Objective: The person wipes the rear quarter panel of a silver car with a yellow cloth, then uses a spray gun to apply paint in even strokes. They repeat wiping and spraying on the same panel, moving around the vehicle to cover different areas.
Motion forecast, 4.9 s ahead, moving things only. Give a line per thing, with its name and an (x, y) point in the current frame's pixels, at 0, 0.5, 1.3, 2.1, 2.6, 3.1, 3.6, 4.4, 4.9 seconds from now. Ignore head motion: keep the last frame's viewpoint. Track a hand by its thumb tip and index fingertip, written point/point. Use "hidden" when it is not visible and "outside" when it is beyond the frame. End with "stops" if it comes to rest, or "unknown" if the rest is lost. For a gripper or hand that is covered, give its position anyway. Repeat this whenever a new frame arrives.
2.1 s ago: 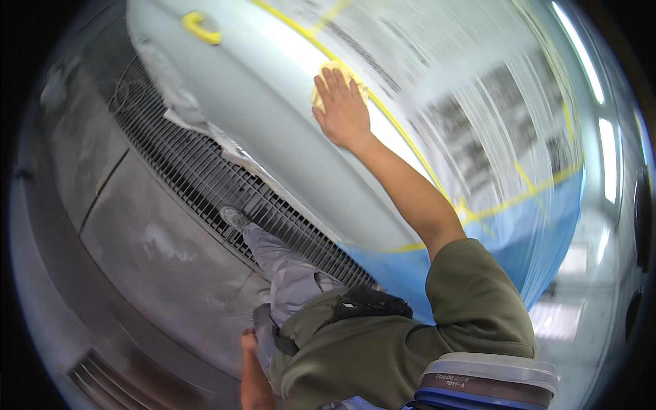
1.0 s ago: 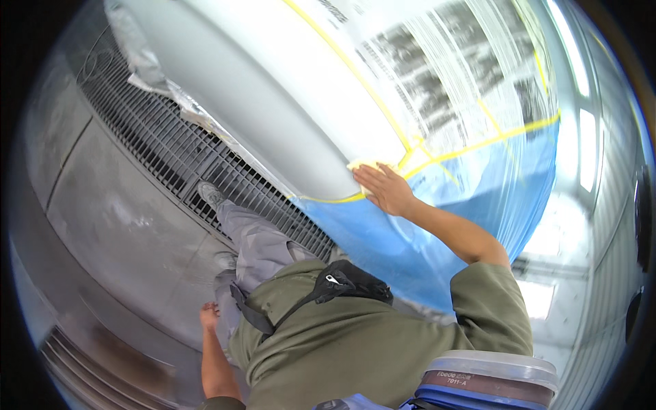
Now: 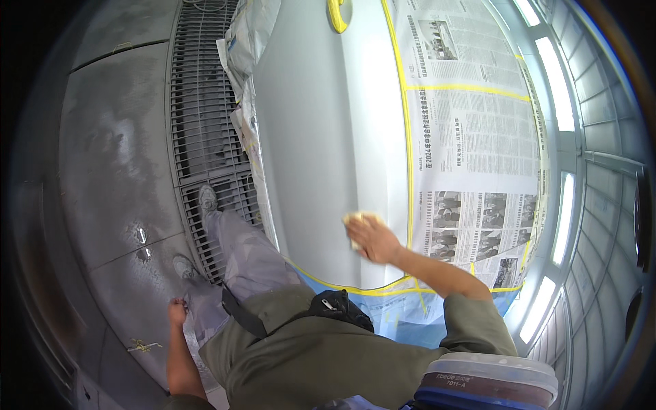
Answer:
yellow wiping cloth: (361, 228) (364, 47) outside (363, 36) (367, 8) outside outside hidden hidden
left hand: (180, 297)/(183, 301) (178, 296)/(182, 297) (139, 164)/(141, 169) (138, 133)/(140, 139) (129, 134)/(133, 139) (121, 95)/(120, 97) (145, 6)/(145, 9) unknown
right hand: (360, 247)/(350, 229) (351, 64)/(349, 44) outside (356, 41)/(343, 38) (369, 18)/(351, 9) outside outside unknown

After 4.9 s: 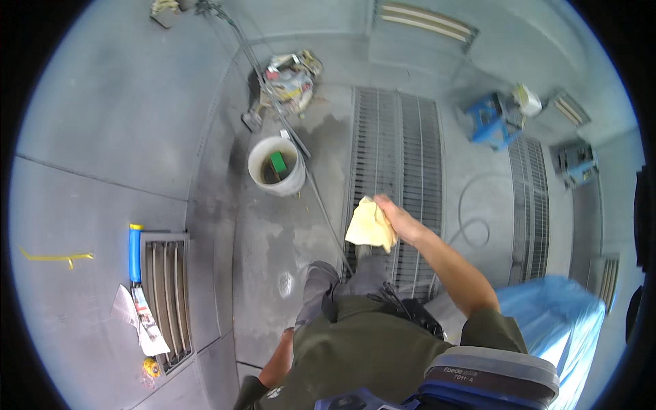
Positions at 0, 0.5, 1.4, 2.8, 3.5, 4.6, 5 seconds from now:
yellow wiping cloth: (370, 225) (312, 74) hidden hidden hidden hidden hidden
paint spray gun with grey cup: (205, 7) (205, 7) (205, 7) outside (444, 189) (419, 300) (429, 389)
grey air hose: (320, 205) (320, 205) (255, 47) (315, 111) (434, 146) (412, 216) (421, 256)
left hand: (297, 330)/(296, 328) (286, 211)/(286, 213) (237, 23)/(222, 33) (329, 69)/(327, 76) (397, 103)/(396, 99) (377, 150)/(377, 153) (400, 196)/(399, 195)
right hand: (371, 196)/(363, 206) (315, 67)/(316, 65) outside/(178, 2) outside (438, 164)/(428, 183) (392, 303)/(393, 297) (417, 395)/(418, 382)

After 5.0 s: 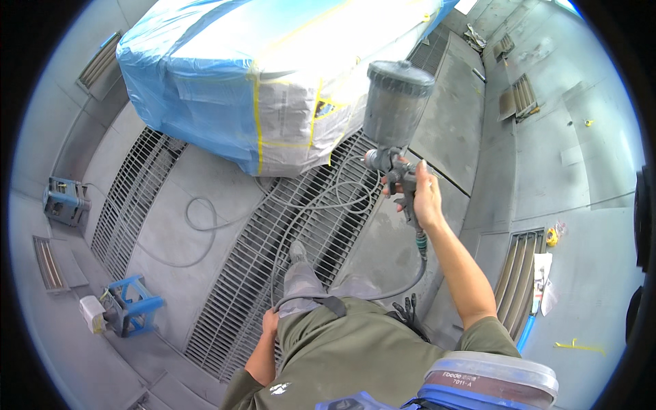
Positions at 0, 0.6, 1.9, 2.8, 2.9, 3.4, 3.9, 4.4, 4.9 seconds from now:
paint spray gun with grey cup: (391, 141) (287, 49) (304, 73) (351, 42) (360, 47) (450, 69) (458, 77) (438, 67) (432, 69)
grey air hose: (282, 241) (284, 230) (291, 221) (308, 203) (310, 202) (348, 193) (388, 146) (400, 154) (377, 156)
left hand: (280, 311)/(279, 309) (289, 297)/(287, 304) (267, 297)/(263, 304) (310, 256)/(303, 268) (316, 248)/(309, 262) (356, 217)/(349, 228) (394, 151)/(399, 166) (410, 159)/(403, 165) (383, 161)/(374, 159)
right hand: (422, 161)/(396, 158) (320, 43)/(299, 62) (336, 75)/(313, 86) (387, 49)/(366, 64) (392, 51)/(373, 66) (470, 67)/(456, 68) (472, 72)/(461, 74) (450, 70)/(442, 70) (437, 76)/(430, 74)

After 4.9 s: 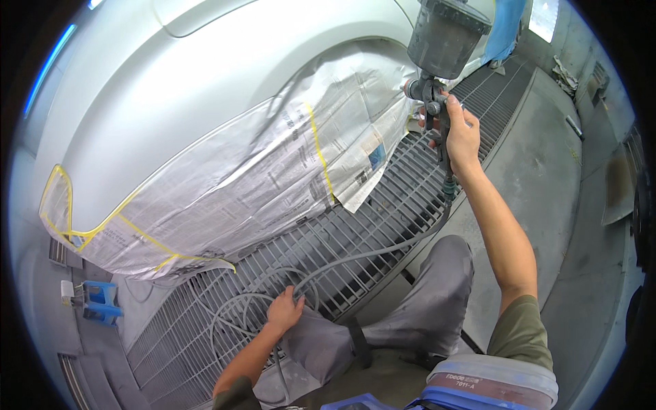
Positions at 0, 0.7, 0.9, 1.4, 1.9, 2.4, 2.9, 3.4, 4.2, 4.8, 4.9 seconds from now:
paint spray gun with grey cup: (436, 74) (205, 126) (104, 198) (322, 61) (403, 30) (65, 237) (224, 61) (477, 16) (40, 196) outside outside
grey air hose: (297, 287) (272, 310) (268, 312) (290, 299) (283, 306) (271, 314) (289, 306) (318, 293) (283, 313) (321, 291) (321, 292)
left hand: (302, 299)/(290, 290) (281, 321)/(272, 311) (278, 326)/(268, 316) (295, 313)/(286, 301) (297, 309)/(289, 297) (283, 322)/(274, 314) (304, 314)/(293, 303) (333, 300)/(322, 285) (300, 320)/(289, 308) (339, 302)/(327, 284) (341, 301)/(329, 283)
right hand: (447, 93)/(433, 92) (226, 154)/(234, 164) (126, 214)/(149, 231) (347, 83)/(327, 89) (407, 61)/(399, 88) (77, 247)/(100, 243) (244, 59)/(249, 84) (486, 31)/(471, 45) (35, 184)/(64, 188) outside outside

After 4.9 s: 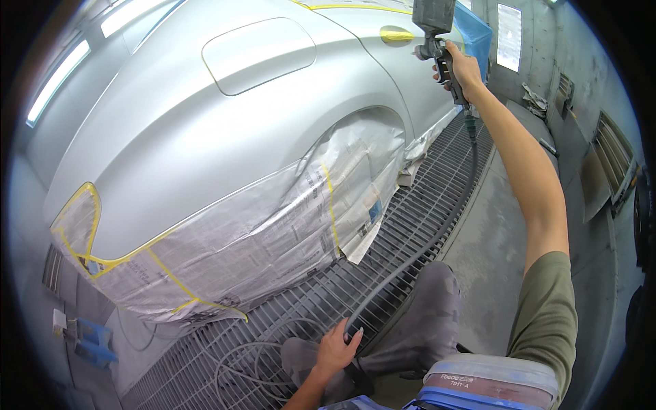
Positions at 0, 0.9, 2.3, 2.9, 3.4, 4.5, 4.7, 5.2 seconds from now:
paint spray gun with grey cup: (434, 37) (150, 56) outside outside outside hidden outside (92, 359)
grey air hose: (340, 328) (317, 348) (170, 362) (241, 301) (304, 309) (228, 384) (209, 362) (168, 354)
left hand: (361, 333)/(347, 320) (338, 348)/(323, 335) outside/(354, 401) outside outside outside (107, 408)/outside (106, 357)/(115, 363)
right hand: (445, 41)/(436, 58) (141, 20)/(141, 57) outside/(199, 332) outside/(308, 386) (419, 284)/(411, 301) (353, 368)/(368, 385) (287, 379)/(306, 408) outside

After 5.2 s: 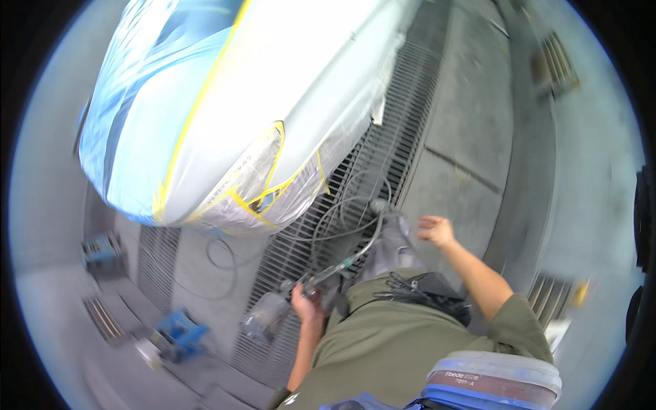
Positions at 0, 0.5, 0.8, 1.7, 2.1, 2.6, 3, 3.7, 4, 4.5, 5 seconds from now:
yellow wiping cloth: hidden hidden hidden outside outside outside outside (371, 390) (366, 309) (306, 116) (271, 106)
paint spray gun with grey cup: (284, 304) (256, 322) (265, 341) (291, 341) (298, 360) (288, 371) (291, 383) (241, 347) (237, 351) (253, 370) (250, 367)
grey air hose: (354, 225) (362, 266) (379, 297) (366, 353) (372, 365) (360, 373) (354, 380) (344, 295) (337, 286) (361, 228) (359, 216)
left hand: (297, 285)/(306, 282) (276, 307)/(284, 308) (289, 331)/(295, 331) (311, 340)/(311, 348) (307, 358)/(309, 361) (307, 372)/(310, 369) (316, 383)/(315, 385) (262, 344)/(266, 342) (252, 341)/(259, 339) (268, 355)/(277, 354) (267, 353)/(276, 354)
right hand: (421, 238)/(421, 222) (421, 348)/(430, 337) (397, 368)/(395, 363) outside outside unknown

